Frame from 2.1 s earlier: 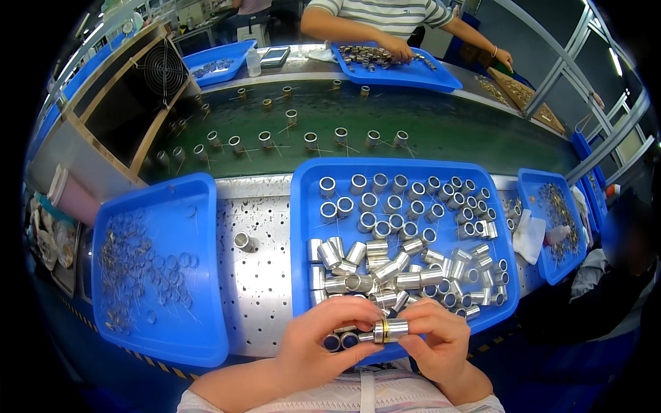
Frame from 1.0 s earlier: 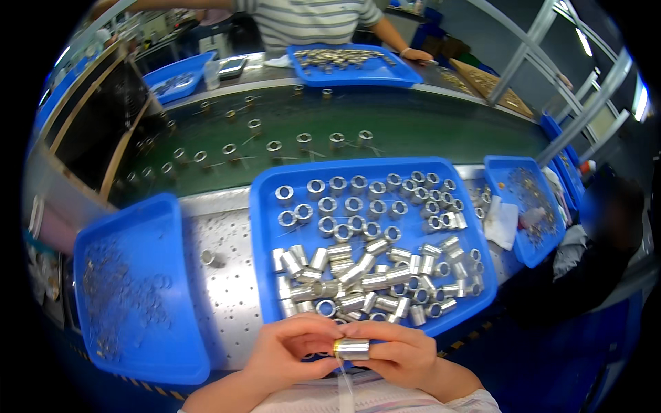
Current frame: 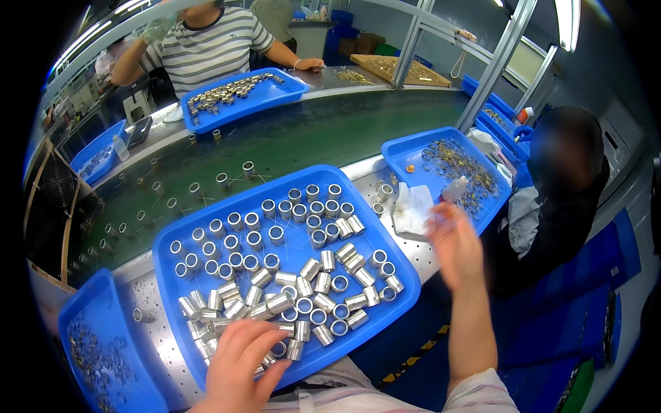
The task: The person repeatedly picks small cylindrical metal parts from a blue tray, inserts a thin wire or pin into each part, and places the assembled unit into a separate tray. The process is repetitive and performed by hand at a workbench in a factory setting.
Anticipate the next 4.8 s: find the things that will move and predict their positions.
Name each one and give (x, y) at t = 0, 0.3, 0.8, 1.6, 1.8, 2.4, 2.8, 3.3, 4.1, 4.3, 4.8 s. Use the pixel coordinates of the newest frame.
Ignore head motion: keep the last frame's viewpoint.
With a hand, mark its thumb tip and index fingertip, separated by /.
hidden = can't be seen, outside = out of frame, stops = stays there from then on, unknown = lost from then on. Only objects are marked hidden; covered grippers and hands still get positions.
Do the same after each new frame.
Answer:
silver metal cylinder: hidden hidden (312, 257) (277, 356) (277, 359) (275, 359) (270, 358) (268, 361) (274, 371) (275, 374) (266, 376)
yellow-banded ring with wire: hidden hidden (304, 263) (270, 360) (269, 362) (268, 361) (262, 359) (260, 360) (266, 371) (263, 375) (252, 377)
left hand: (283, 365)/(284, 337) (266, 370)/(266, 353) (261, 372)/(260, 355) (267, 377)/(255, 348) (265, 379)/(258, 350) (251, 367)/(261, 362) (260, 375)/(252, 361) (259, 373)/(254, 367) (264, 384)/(263, 358) (263, 387)/(261, 360) (257, 389)/(254, 362)
right hand: (456, 217)/(437, 212) (414, 212)/(414, 204) (323, 267)/(323, 258) (285, 371)/(283, 356) (284, 372)/(279, 359) (282, 373)/(280, 360) (277, 372)/(278, 360) (273, 375)/(273, 365) (277, 380)/(278, 371) (278, 382)/(282, 375) (273, 385)/(271, 376)

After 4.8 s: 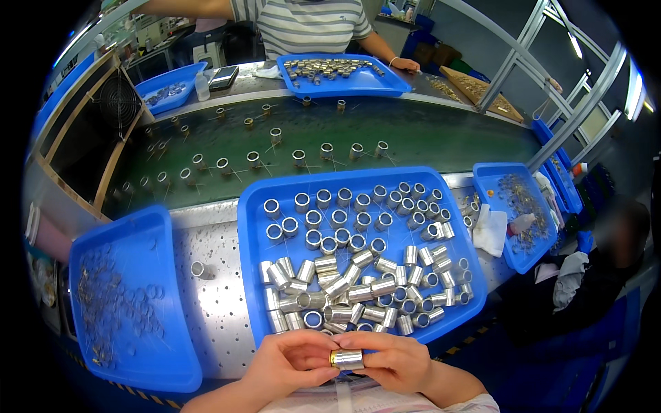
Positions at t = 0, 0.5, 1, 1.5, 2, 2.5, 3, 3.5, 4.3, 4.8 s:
silver metal cylinder: (349, 359) (385, 290) hidden hidden hidden hidden hidden hidden hidden hidden
yellow-banded ring with wire: (333, 359) (148, 320) hidden hidden hidden hidden hidden hidden hidden hidden
silver metal cylinder: (378, 247) (378, 247) (385, 232) (356, 342) (353, 346) (352, 343) (349, 346) (352, 351) (343, 364) (412, 257)
yellow-banded ring with wire: hidden hidden (377, 235) (346, 343) (344, 346) (344, 343) (341, 345) (343, 352) (328, 362) (157, 318)
left hand: (334, 371)/(335, 343) (151, 340)/(139, 318) (231, 362)/(232, 344) (342, 361)/(338, 332) (335, 362)/(333, 331) (335, 361)/(336, 332) (336, 361)/(336, 331) (336, 364)/(339, 335) (326, 373)/(326, 347) (165, 337)/(154, 317)
right hand: (353, 369)/(361, 359) (383, 301)/(390, 287) (394, 250)/(397, 244) (362, 356)/(366, 341) (354, 360)/(360, 346) (351, 357)/(359, 345) (347, 359)/(359, 351) (349, 363)/(359, 352) (350, 370)/(355, 365) (404, 265)/(410, 252)

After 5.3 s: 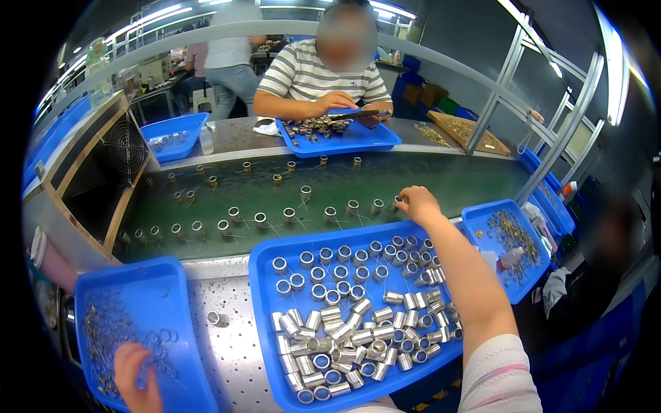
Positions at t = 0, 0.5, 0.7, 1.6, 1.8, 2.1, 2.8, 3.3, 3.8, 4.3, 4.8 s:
silver metal cylinder: (399, 203) (355, 339) (355, 374) (346, 383) (349, 386) (352, 389) (352, 396) (347, 399) (423, 315) hidden hidden
yellow-banded ring with wire: hidden (350, 341) (348, 374) (341, 384) (344, 386) (348, 390) (347, 397) (337, 398) (350, 389) hidden hidden
left hand: (149, 368)/(147, 356) (319, 381)/(319, 356) (340, 386)/(337, 362) (340, 398)/(339, 370) (341, 400)/(343, 372) (343, 404)/(344, 378) (345, 410)/(344, 385) (338, 410)/(338, 385) (346, 401)/(342, 379) (380, 373)/(391, 342) (343, 383)/(350, 369)
right hand: (402, 205)/(405, 201) (369, 342)/(369, 331) (364, 379)/(365, 368) (351, 392)/(356, 382) (351, 392)/(360, 387) (355, 389)/(360, 386) (356, 398)/(364, 395) (353, 401)/(359, 398) (413, 326)/(426, 311) (467, 286)/(452, 280) (423, 205)/(424, 200)

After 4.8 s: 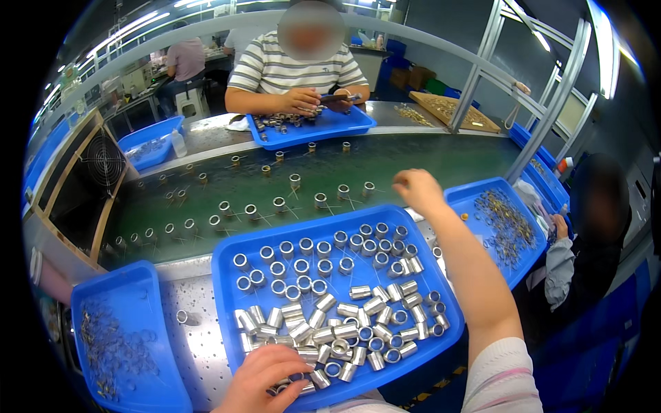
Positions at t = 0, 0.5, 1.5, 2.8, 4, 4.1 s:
silver metal cylinder: (368, 190) (343, 266) (328, 380) (325, 388) (325, 387) (332, 380)
yellow-banded ring with wire: hidden (336, 269) (319, 379) (315, 389) (302, 388) (300, 387)
left hand: (301, 384)/(305, 370) (295, 367)/(295, 340) (315, 396)/(314, 367) (316, 402)/(315, 378) (306, 403)/(303, 378) (301, 402)/(296, 377)
right hand: (398, 189)/(399, 182) (356, 276)/(356, 266) (326, 393)/(332, 381) (325, 395)/(331, 386) (325, 397)/(335, 390) (335, 388)/(345, 380)

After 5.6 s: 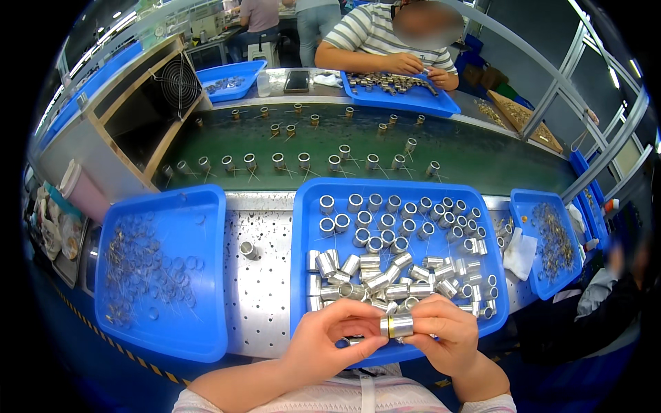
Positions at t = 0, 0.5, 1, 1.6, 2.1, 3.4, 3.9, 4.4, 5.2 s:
silver metal cylinder: (400, 325) (394, 330) (389, 337) (388, 343) (392, 346) hidden hidden hidden hidden
yellow-banded ring with wire: (387, 326) (383, 331) (378, 337) (377, 343) (373, 346) hidden hidden hidden hidden
silver metal cylinder: (433, 168) (433, 168) (433, 168) (433, 168) (433, 168) (433, 168) (431, 236) (411, 330) (391, 337)
yellow-banded ring with wire: hidden hidden hidden hidden hidden hidden (420, 241) (398, 330) (382, 340)
left hand: (379, 343)/(379, 314) (370, 342)/(373, 315) (372, 352)/(377, 323) (370, 355)/(378, 327) (365, 361)/(371, 332) (368, 343)/(386, 324) (373, 322)/(380, 293) (389, 345)/(390, 317) (376, 354)/(383, 324)
right hand: (400, 342)/(406, 326) (389, 343)/(398, 332) (382, 352)/(393, 340) (380, 354)/(392, 344) (389, 355)/(404, 345) (466, 179)/(467, 174) (435, 251)/(437, 241) (406, 344)/(412, 329) (386, 351)/(397, 341)

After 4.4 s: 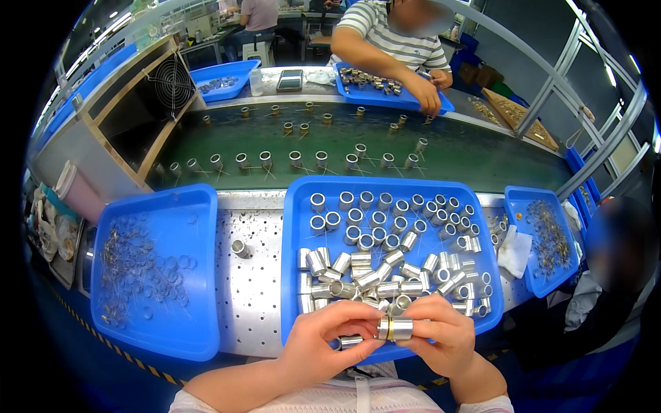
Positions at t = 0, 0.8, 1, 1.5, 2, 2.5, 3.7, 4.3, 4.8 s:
silver metal cylinder: (399, 328) (383, 340) (384, 347) (384, 349) (415, 286) hidden hidden hidden hidden
yellow-banded ring with wire: (388, 328) (373, 339) (373, 346) (370, 347) (325, 328) hidden hidden hidden hidden
silver metal cylinder: (420, 146) (420, 146) (420, 146) (420, 146) (420, 146) (432, 146) (392, 316) (373, 319) (371, 329)
yellow-banded ring with wire: hidden hidden hidden hidden hidden hidden (379, 324) (368, 329) (362, 338)
left hand: (379, 344)/(380, 315) (366, 353)/(374, 322) (367, 361)/(375, 331) (365, 361)/(373, 333) (316, 344)/(319, 316) (166, 299)/(163, 279) (373, 338)/(372, 307) (360, 336)/(363, 316) (360, 350)/(364, 325)
right hand: (397, 343)/(402, 327) (378, 349)/(388, 340) (377, 353)/(389, 348) (382, 353)/(393, 348) (417, 303)/(427, 287) (434, 148)/(436, 145) (386, 339)/(394, 324) (374, 343)/(382, 330) (373, 348)/(386, 340)

